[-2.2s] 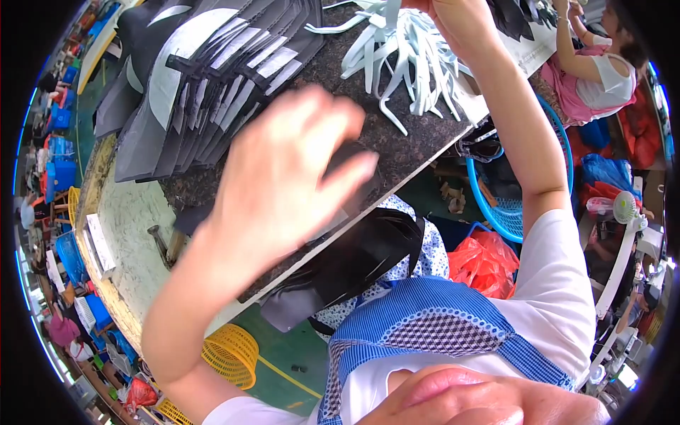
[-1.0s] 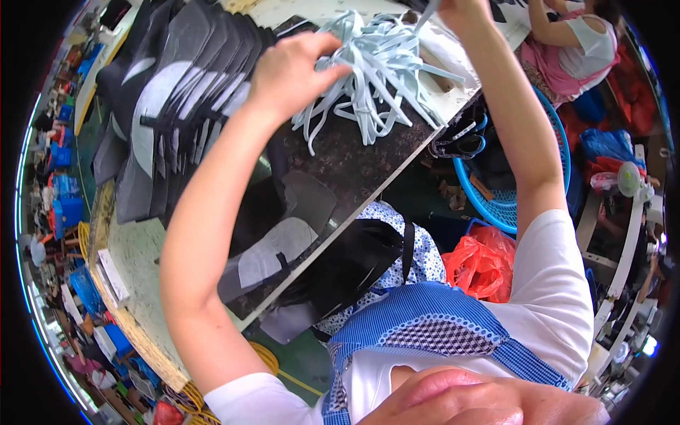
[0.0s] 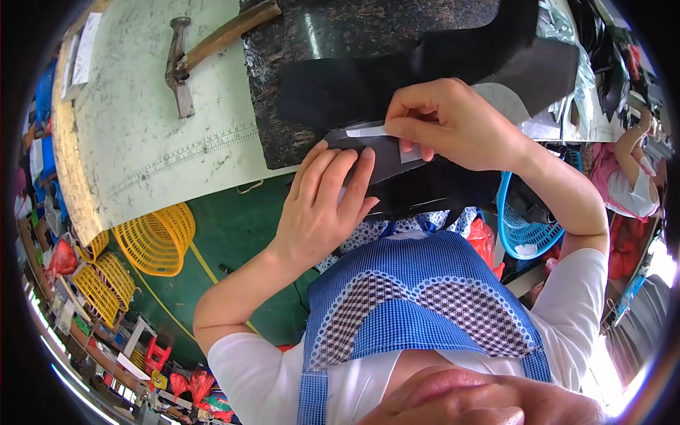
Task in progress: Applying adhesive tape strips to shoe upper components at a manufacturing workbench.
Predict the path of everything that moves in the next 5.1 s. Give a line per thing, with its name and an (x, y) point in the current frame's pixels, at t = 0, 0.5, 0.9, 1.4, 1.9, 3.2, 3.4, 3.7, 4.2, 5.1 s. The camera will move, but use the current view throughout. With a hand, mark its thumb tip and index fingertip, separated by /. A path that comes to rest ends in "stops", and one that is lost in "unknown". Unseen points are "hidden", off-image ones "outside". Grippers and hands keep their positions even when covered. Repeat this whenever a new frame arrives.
black and grey shoe upper: (436, 72) (413, 95) (417, 98) (407, 84) (400, 85) (479, 104) (405, 108) (407, 119) (420, 115) (391, 126)
pale blue tape strip: (372, 132) (409, 120) (417, 110) (426, 91) (426, 93) (360, 92) (337, 112) hidden hidden hidden
left hand: (367, 196)/(369, 154) (349, 171)/(372, 142) (416, 185)/(434, 137) (414, 136)/(429, 107) (427, 138)/(435, 110) (465, 118)/(462, 118) (464, 129)/(460, 126) (445, 128)/(446, 133) (385, 116)/(389, 108) (279, 133)/(312, 102)
right hand: (392, 128)/(398, 133) (424, 114)/(442, 109) (455, 98)/(475, 90) (495, 104)/(499, 97) (489, 83)/(494, 84) (516, 53)/(503, 73) (501, 76)/(501, 71) (520, 114)/(512, 80) (473, 139)/(466, 114) (416, 147)/(371, 119)

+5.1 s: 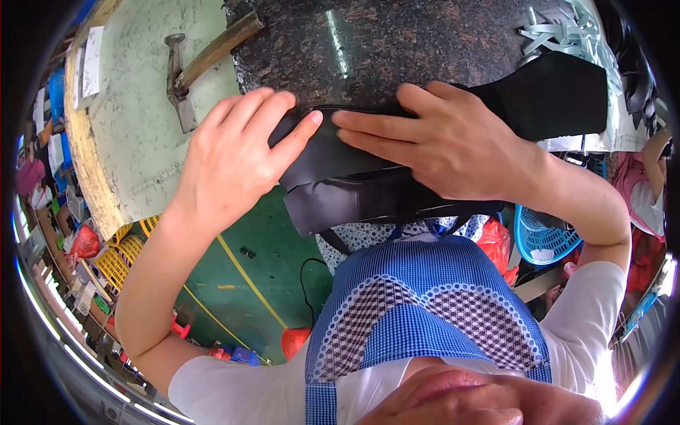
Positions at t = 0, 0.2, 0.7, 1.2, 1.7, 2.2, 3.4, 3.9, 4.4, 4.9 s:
black and grey shoe upper: (393, 133) (399, 130) (392, 171) (430, 191) stops
black and grey shoe upper: hidden hidden hidden hidden (500, 113) (500, 113) (408, 81) (395, 110) (399, 102) (398, 92)
pale blue tape strip: hidden hidden hidden hidden hidden (612, 174) (377, 141) (398, 120) (402, 115) (377, 112)
left hand: (275, 145)/(306, 114) (282, 173)/(310, 122) unknown
right hand: (419, 155)/(369, 128) (451, 168)/(429, 140) (406, 211)/(409, 203) (587, 51)/(600, 51) (588, 75)/(589, 73) (628, 159)/(619, 138) (346, 144)/(371, 140) (424, 108)/(443, 99) (467, 86)/(485, 76) (481, 74)/(501, 76)

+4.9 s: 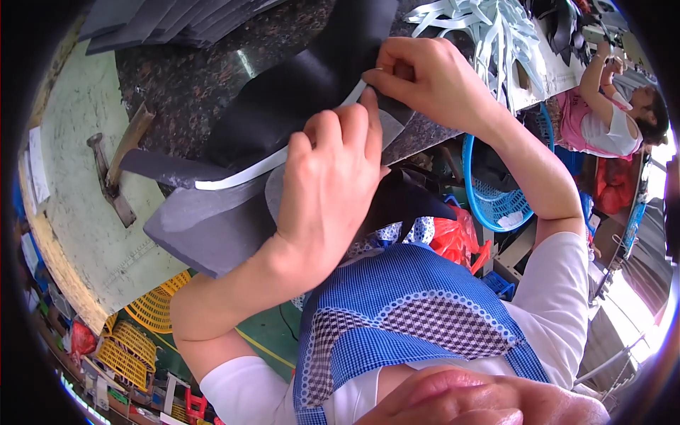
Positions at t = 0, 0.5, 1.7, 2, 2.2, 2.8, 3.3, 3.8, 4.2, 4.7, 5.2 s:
black and grey shoe upper: (292, 133) (316, 119) (310, 158) (303, 168) (298, 166) (296, 174) (320, 202) (369, 211) stops
pale blue tape strip: (282, 157) (326, 117) hidden hidden hidden hidden hidden hidden hidden hidden hidden
pale blue tape strip: hidden hidden hidden hidden hidden hidden hidden hidden hidden (586, 99) (555, 93)
left hand: (359, 158)/(352, 112) (296, 108)/(259, 76) (267, 170)/(269, 153) (228, 201)/(232, 175) (220, 203)/(225, 181) (224, 247)/(208, 212) unknown
right hand: (374, 80)/(396, 74) (402, 110)/(380, 69) (361, 123)/(347, 115) (348, 179)/(326, 140) (320, 182)/(269, 161) (364, 184)/(326, 175) (353, 229)/(350, 218) (510, 38)/(513, 44) (489, 24)/(484, 34) (594, 78)/(584, 70) (573, 88)/(544, 63)

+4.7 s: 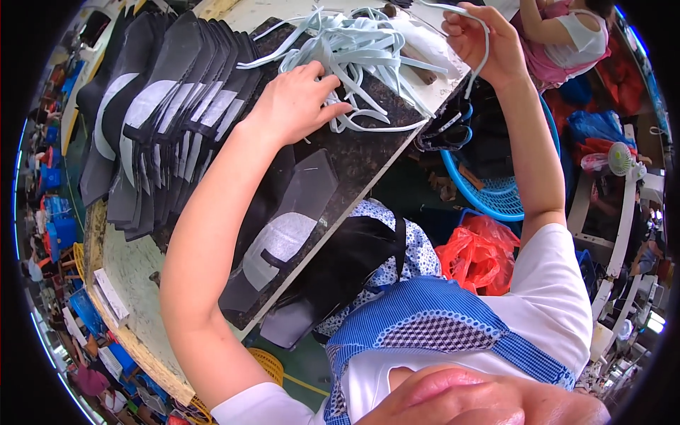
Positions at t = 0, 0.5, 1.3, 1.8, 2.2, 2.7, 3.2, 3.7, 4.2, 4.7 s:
black and grey shoe upper: (271, 223) (271, 223) (284, 217) (288, 213) (276, 200) (289, 221) (289, 226) (283, 224) (280, 222) (271, 229)
pale blue tape strip: (484, 37) (386, 96) (304, 123) (266, 276) (270, 268) (267, 256) (273, 245) (270, 241) (267, 240) (256, 253)
left hand: (338, 109)/(332, 86) (286, 328)/(292, 318) (310, 273)/(309, 253) (306, 312)/(285, 297) (291, 307)/(278, 297) (273, 301)/(257, 283) (302, 269)/(282, 246) (314, 259)/(288, 227) (324, 251)/(289, 209) (305, 274)/(288, 251)
right hand: (473, 8)/(457, 12) (396, 73)/(355, 84) (309, 139)/(326, 152) (265, 274)/(268, 262) (262, 278)/(264, 266) (274, 234)/(283, 223) (277, 204)/(282, 190) (297, 186)/(302, 172) (287, 159)/(295, 143) (277, 229)/(271, 225)

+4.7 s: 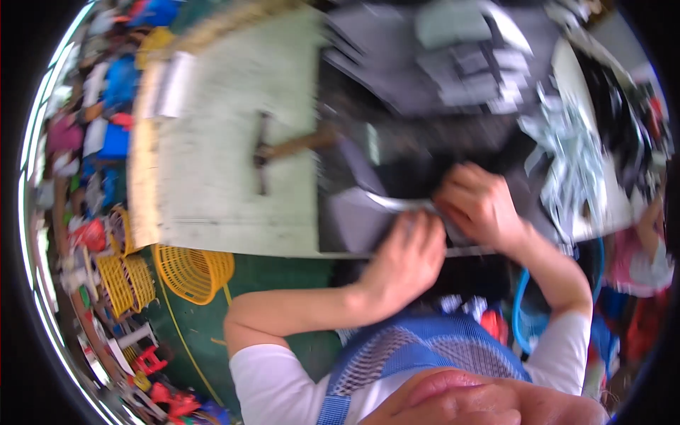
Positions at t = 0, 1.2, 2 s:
black and grey shoe upper: (404, 191) (458, 187) (428, 226)
pale blue tape strip: (402, 203) (476, 191) (371, 232)
left hand: (423, 257)/(431, 228) (465, 188)/(461, 132) (466, 240)/(461, 234)
right hand: (445, 206)/(447, 200) (479, 221)/(493, 189) (499, 235)/(487, 210)

